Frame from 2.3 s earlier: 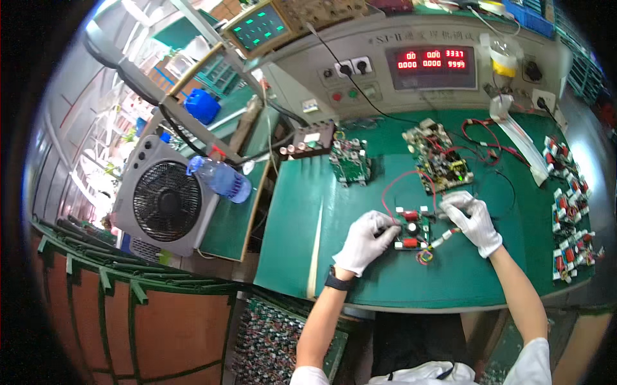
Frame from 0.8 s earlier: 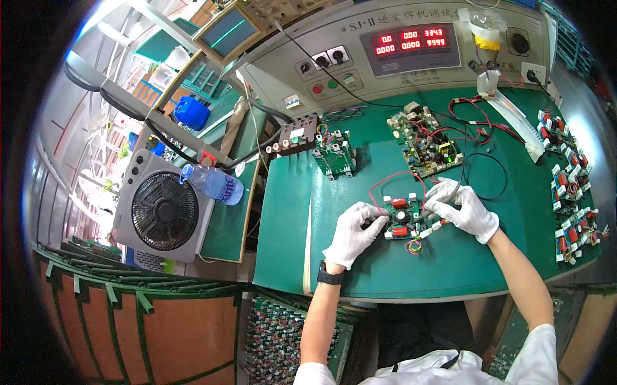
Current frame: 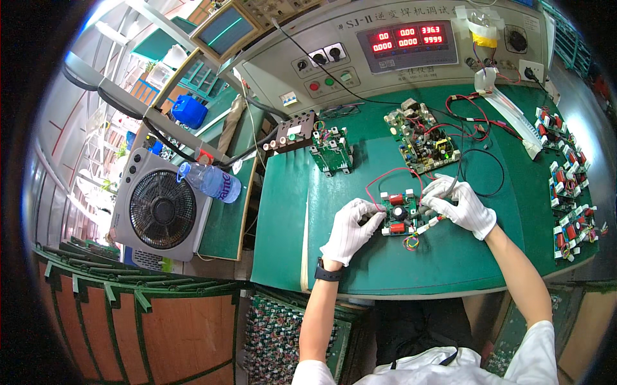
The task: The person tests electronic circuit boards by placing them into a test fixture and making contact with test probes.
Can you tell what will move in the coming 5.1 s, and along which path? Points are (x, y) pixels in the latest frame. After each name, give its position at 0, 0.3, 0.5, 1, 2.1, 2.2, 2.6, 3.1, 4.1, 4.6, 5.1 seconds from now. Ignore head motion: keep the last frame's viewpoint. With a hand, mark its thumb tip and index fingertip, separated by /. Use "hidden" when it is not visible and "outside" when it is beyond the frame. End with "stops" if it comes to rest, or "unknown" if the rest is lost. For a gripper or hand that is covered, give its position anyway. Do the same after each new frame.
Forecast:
gray oscilloscope probe with black cable: (443, 197) (442, 200) (440, 201) (454, 192) (459, 179) (450, 173) (404, 184) (397, 188) stops
red test lead wire: (371, 185) (370, 187) (375, 184) (375, 186) (373, 184) (372, 182) (370, 181) (367, 184) (362, 199) (368, 190) (369, 190)
left hand: (381, 217)/(379, 213) (381, 219)/(379, 213) (383, 217)/(381, 213) (374, 216)/(373, 212) (377, 215)/(375, 213) (375, 214)/(371, 213) (379, 216)/(373, 214) (379, 218)/(374, 216) (372, 215)/(366, 215) (381, 216)/(372, 214) (380, 217)/(374, 212)
right hand: (430, 204)/(426, 203) (430, 206)/(427, 206) (433, 205)/(430, 207) (426, 206)/(421, 201) (439, 188)/(433, 191) (435, 174)/(428, 176) (389, 197)/(398, 190) (387, 199)/(398, 193) (386, 216)/(383, 207) (388, 215)/(396, 210) (388, 214)/(398, 209)

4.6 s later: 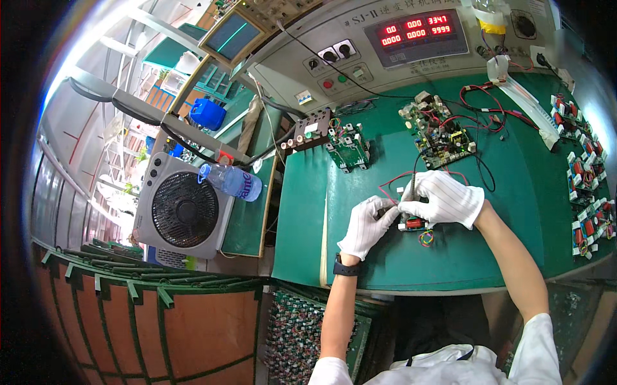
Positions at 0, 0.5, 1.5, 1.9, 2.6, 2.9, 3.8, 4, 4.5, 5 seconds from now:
small green circuit board with red capacitors: (414, 221) (414, 221) (414, 221) (414, 221) (412, 205) (410, 215) (365, 186) (352, 165) (353, 159) (352, 156)
gray oscilloscope probe with black cable: (412, 188) (413, 186) (520, 199) (476, 230) stops
red test lead wire: (386, 185) (387, 184) (465, 223) (473, 208) (485, 182) (490, 168) stops
white plug connector with red wires: (448, 214) (448, 214) (448, 214) (448, 214) (462, 206) (467, 211) (478, 224) stops
left hand: (400, 210)/(391, 208) (398, 212)/(393, 206) (481, 273)/(476, 269) (434, 241)/(430, 225) (439, 225)/(440, 219) (400, 234)/(397, 208) (359, 189)/(347, 181) (344, 167)/(336, 167) (350, 158)/(326, 160) (374, 159)/(335, 158)
right hand: (405, 209)/(413, 204) (405, 209)/(415, 203) (531, 169)/(545, 181) (473, 223)/(463, 194) (468, 206)/(466, 204) (466, 228)/(451, 203) (342, 180)/(346, 161) (328, 158)/(329, 146) (333, 147)/(339, 137) (329, 148)/(332, 140)

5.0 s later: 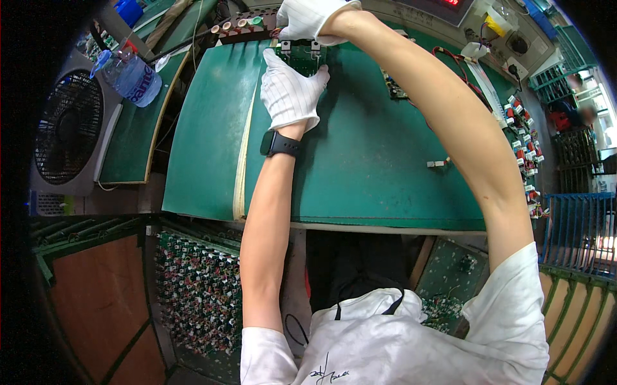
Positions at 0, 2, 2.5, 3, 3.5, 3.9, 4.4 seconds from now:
left hand: (325, 69)/(276, 56) (297, 69)/(278, 50) (296, 71)/(274, 49) (296, 72)/(271, 43) (300, 70)/(270, 43) (294, 77)/(269, 48) (295, 76)/(268, 49)
right hand: (284, 37)/(287, 31) (299, 79)/(331, 47) (304, 75)/(332, 47) (304, 77)/(337, 40) (304, 77)/(330, 34) (302, 81)/(333, 39) (304, 79)/(329, 42)

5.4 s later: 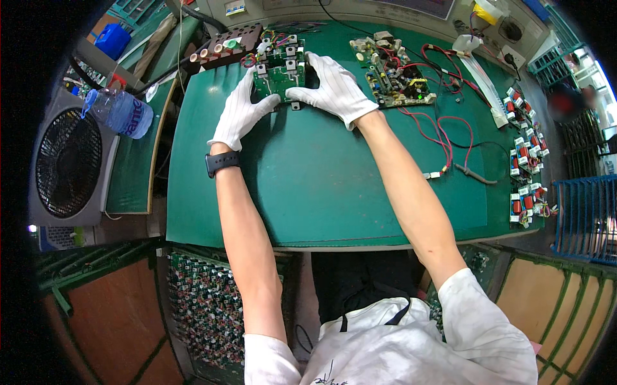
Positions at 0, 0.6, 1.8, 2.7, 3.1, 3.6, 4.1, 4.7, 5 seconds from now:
small green circuit board with red capacitors: hidden (540, 167) (518, 155) (464, 219) (381, 172) (382, 171) (382, 169) (373, 170) (379, 172)
white plug connector with red wires: (433, 175) (433, 175) (433, 175) hidden hidden (431, 178) (431, 164) (429, 165) (404, 171)
left hand: (277, 96)/(251, 68) (249, 90)/(238, 62) (329, 199)/(332, 152) (440, 191)/(439, 157) (350, 133)/(348, 123) (352, 152)/(356, 140) (364, 154)/(374, 138) (386, 154)/(365, 147) (383, 131)/(371, 148)
right hand: (287, 97)/(311, 55) (304, 68)/(333, 38) (509, 148)/(525, 145) (445, 235)/(490, 193) (374, 183)/(374, 129) (435, 171)/(443, 154) (435, 170)/(436, 154) (430, 171)/(432, 154) (398, 176)/(403, 165)

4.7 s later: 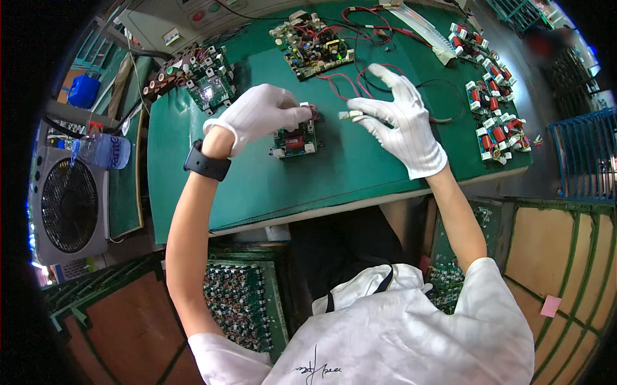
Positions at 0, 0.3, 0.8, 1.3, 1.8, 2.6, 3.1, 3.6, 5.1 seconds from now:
gray oscilloscope probe with black cable: (437, 120) (437, 120) (437, 120) (437, 120) (437, 120) (437, 120) (417, 114) (434, 76) (353, 111)
red test lead wire: (371, 68) (371, 68) (371, 68) (371, 68) (371, 68) (371, 68) (372, 75) (292, 52) (276, 108)
white plug connector with red wires: (350, 115) (325, 128) (311, 119) (311, 119) (310, 120) (312, 127) stops
left hand: (308, 117)/(294, 118) (297, 97)/(298, 116) (286, 98)/(292, 121) (290, 96)/(293, 124) (298, 97)/(297, 125) (254, 118)/(265, 116) (398, 121)/(380, 114) (265, 124)/(263, 109) (280, 145)/(280, 138)
right hand: (361, 122)/(356, 104) (327, 135)/(330, 123) (318, 127)/(318, 115) (317, 125)/(318, 116) (317, 125)/(323, 118) (381, 131)/(393, 112) (420, 120)/(423, 113) (421, 80)/(451, 47) (335, 113)/(332, 112)

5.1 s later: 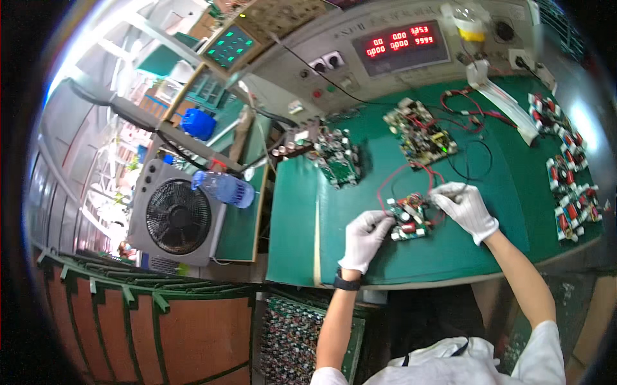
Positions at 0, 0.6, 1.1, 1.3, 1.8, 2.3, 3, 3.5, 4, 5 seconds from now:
gray oscilloscope probe with black cable: (447, 195) (440, 186) (448, 203) (466, 171) (391, 181) (388, 173) (388, 173) (381, 196) (386, 201) (381, 198)
red test lead wire: (385, 185) (386, 181) (384, 190) (381, 185) (374, 198) (368, 188) (360, 194) (393, 177) (372, 198) (366, 196)
left hand: (388, 220)/(388, 214) (379, 211)/(378, 206) (389, 219)/(388, 216) (381, 215)/(378, 211) (383, 216)/(379, 213) (377, 210)/(374, 209) (374, 214)/(373, 210) (377, 214)/(368, 218) (387, 218)/(376, 223) (382, 216)/(372, 218)
right hand: (433, 197)/(431, 195) (426, 196)/(425, 193) (436, 204)/(437, 206) (441, 178)/(438, 180) (378, 198)/(382, 191) (378, 191)/(383, 183) (375, 189)/(375, 185) (374, 219)/(374, 204) (383, 226)/(387, 212) (378, 222)/(383, 209)

